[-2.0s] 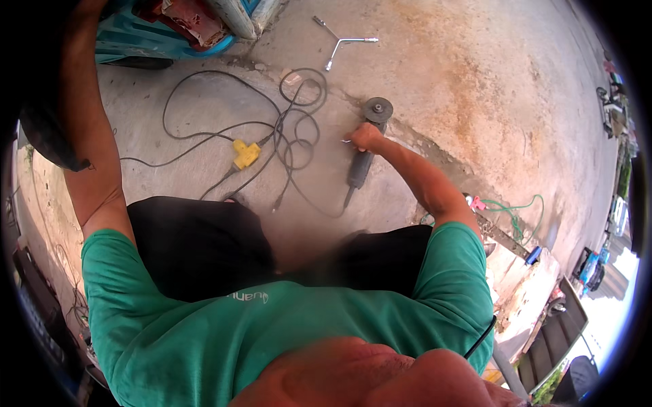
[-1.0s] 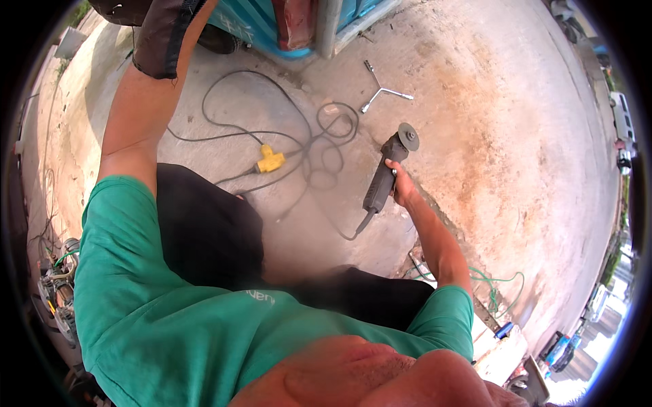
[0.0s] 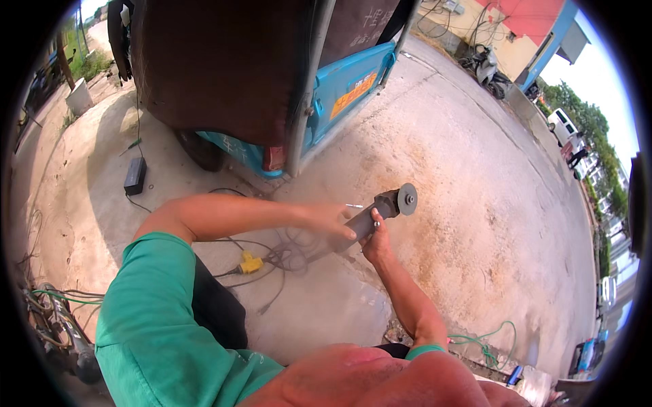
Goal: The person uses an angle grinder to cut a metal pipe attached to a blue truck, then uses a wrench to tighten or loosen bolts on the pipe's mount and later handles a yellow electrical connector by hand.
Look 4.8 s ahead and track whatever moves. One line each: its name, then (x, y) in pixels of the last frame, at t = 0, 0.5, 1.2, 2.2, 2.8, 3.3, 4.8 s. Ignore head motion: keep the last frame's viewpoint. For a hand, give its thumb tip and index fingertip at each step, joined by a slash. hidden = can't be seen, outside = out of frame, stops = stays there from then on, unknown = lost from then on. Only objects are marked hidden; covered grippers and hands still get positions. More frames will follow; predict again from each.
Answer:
dark grey angle grinder: (372, 217) (390, 202) (391, 212) (383, 212) (381, 214) (380, 213) (319, 188)
small metal socket wrench: (376, 225) (387, 232) (402, 217) (386, 225) (384, 227) (384, 225) (331, 191)
left hand: (351, 238)/(344, 216) (367, 223)/(365, 225) (362, 237)/(364, 216) (346, 236)/(353, 213) (353, 234)/(358, 216) (354, 241)/(358, 227) (313, 209)/(315, 216)
right hand: (376, 209)/(367, 212) (399, 205)/(382, 206) (403, 200)/(390, 199) (393, 197)/(385, 199) (392, 201)/(383, 202) (389, 201)/(376, 202) (323, 177)/(312, 183)

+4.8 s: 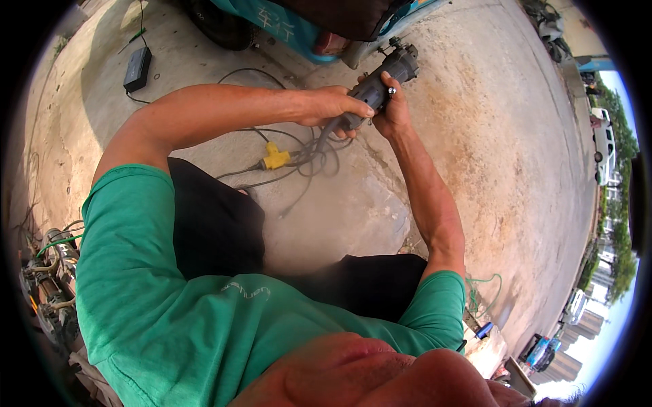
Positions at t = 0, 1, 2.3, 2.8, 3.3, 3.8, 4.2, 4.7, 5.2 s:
dark grey angle grinder: (379, 86) (386, 88) (399, 86) (409, 77) (408, 72) (407, 72) (409, 73) (410, 83) (419, 111)
small metal socket wrench: (390, 93) (392, 97) (420, 94) (436, 79) (432, 75) (431, 73) (435, 75) (432, 84) (429, 116)
left hand: (371, 112)/(367, 118) (373, 115)/(368, 115) (411, 114)/(403, 122) (429, 89)/(423, 96) (429, 83)/(425, 94) (426, 81)/(421, 95) (427, 84)/(421, 97) (424, 104)/(414, 110) (427, 137)/(415, 139)
right hand: (385, 75)/(367, 77) (388, 76)/(375, 77) (414, 71)/(395, 78) (431, 60)/(401, 62) (432, 56)/(401, 59) (426, 53)/(400, 62) (429, 57)/(400, 60) (428, 64)/(404, 67) (426, 97)/(411, 102)

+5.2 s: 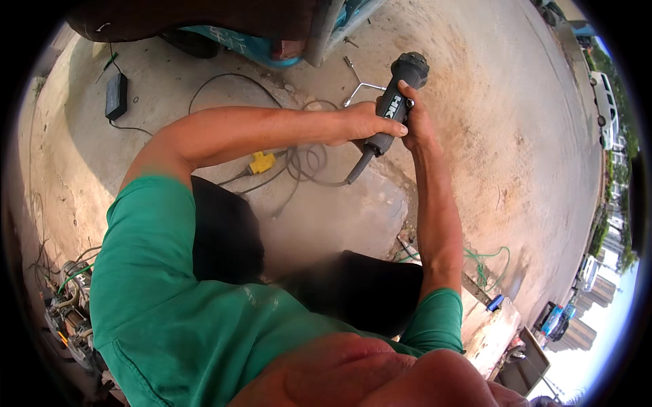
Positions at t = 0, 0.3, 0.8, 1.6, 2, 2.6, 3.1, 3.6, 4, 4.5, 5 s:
dark grey angle grinder: (396, 103) (400, 153) (434, 208) (444, 138) (461, 126) (423, 77) (389, 48) (381, 46) stops
small metal socket wrench: (409, 105) hidden hidden (506, 176) outside hidden hidden hidden hidden hidden hidden
left hand: (404, 133)/(394, 133) (401, 139)/(383, 153) (444, 201)/(435, 210) (410, 124)/(427, 125) (439, 118)/(454, 110) (407, 75)/(409, 69) (373, 48)/(371, 50) (365, 43)/(366, 48) stops
right hand: (403, 86)/(388, 92) (399, 143)/(394, 150) (440, 274)/(456, 235) (507, 154)/(486, 144) (511, 15)/(487, 12) outside outside outside stops

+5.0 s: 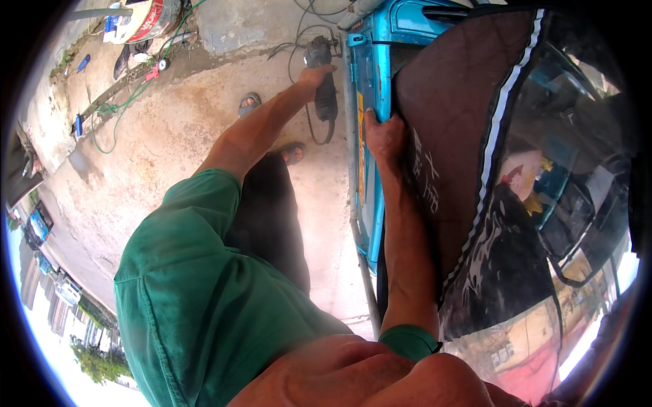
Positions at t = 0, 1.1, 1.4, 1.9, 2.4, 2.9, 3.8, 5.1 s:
dark grey angle grinder: (323, 80) (323, 81) (321, 80) (320, 81) (320, 81) (320, 80) (279, 127) (202, 135)
left hand: (335, 69)/(330, 74) (334, 70)/(330, 75) (334, 69)/(330, 76) (335, 73)/(330, 78) (333, 73)/(328, 77) (333, 72)/(328, 77) (278, 106)/(290, 112) (174, 120)/(197, 114)
right hand: (370, 111)/(380, 119) (369, 111)/(380, 119) (372, 113)/(382, 120) (373, 113)/(383, 120) (373, 114)/(383, 120) (373, 113)/(384, 119) (381, 105)/(394, 111) (361, 101)/(379, 99)

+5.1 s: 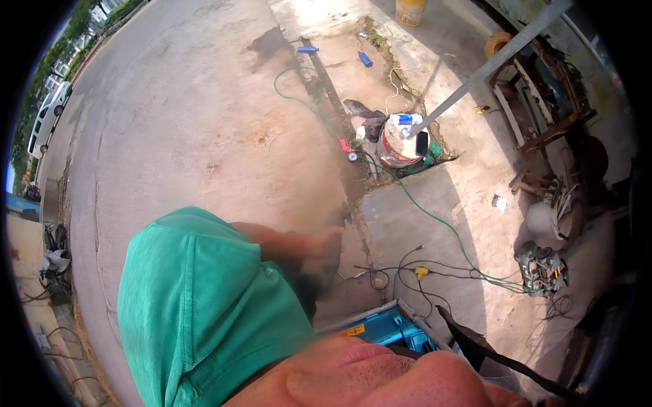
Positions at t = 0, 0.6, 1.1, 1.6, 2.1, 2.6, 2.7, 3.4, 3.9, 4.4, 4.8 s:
dark grey angle grinder: (330, 249) (328, 244) (313, 242) (302, 234) (299, 233) (302, 220) (301, 216) (345, 211) (436, 227) (503, 188) (542, 178)
small metal socket wrench: hidden hidden (318, 271) (312, 269) (312, 269) (299, 268) (296, 264) (314, 270) (361, 277) (401, 281) (446, 263)
grinder's black power cord: (380, 279) (380, 279) (380, 279) (380, 279) (380, 279) (357, 280) (357, 280) (368, 276) (384, 272) (391, 280) (412, 265)
left hand: (342, 230)/(342, 241) (350, 223)/(352, 236) (339, 221)/(343, 233) (333, 215)/(337, 226) (330, 214)/(335, 223) (304, 199)/(303, 210) (302, 197)/(301, 207) (335, 199)/(330, 216) (400, 217)/(397, 232) (455, 198)/(450, 212) (498, 186)/(491, 197)
right hand: (369, 335)/(371, 340) (334, 280)/(346, 272) (327, 268)/(344, 270) (319, 264)/(339, 265) (314, 269)/(330, 265) (292, 274)/(302, 268) (287, 272)/(297, 265) (303, 274)/(315, 269) (348, 296)/(359, 292) (402, 277)/(405, 282) (447, 256)/(444, 264)

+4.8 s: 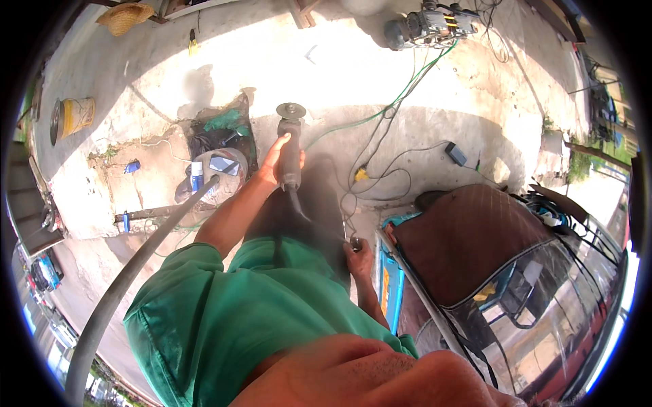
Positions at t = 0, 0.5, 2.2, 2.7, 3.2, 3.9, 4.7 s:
dark grey angle grinder: (289, 151) (326, 71) (339, 39) (390, 45) stops
small metal socket wrench: (352, 244) (364, 198) (324, 62) (323, 79) (322, 95) (332, 152) (350, 124)
grinder's black power cord: (346, 224) (352, 186) (348, 54) (332, 92) (345, 98) (348, 111) (356, 107)
left hand: (287, 133)/(300, 149) (303, 90)/(308, 103) (316, 47)/(301, 47) (323, 130)/(322, 129) (344, 114)/(340, 117) (336, 104)/(346, 109) (363, 86)/(360, 85)
right hand: (347, 244)/(354, 240) (357, 196)/(363, 196) (325, 66)/(327, 64) (298, 85)/(301, 85) (318, 101)/(322, 98) (337, 135)/(330, 136) (346, 123)/(349, 124)

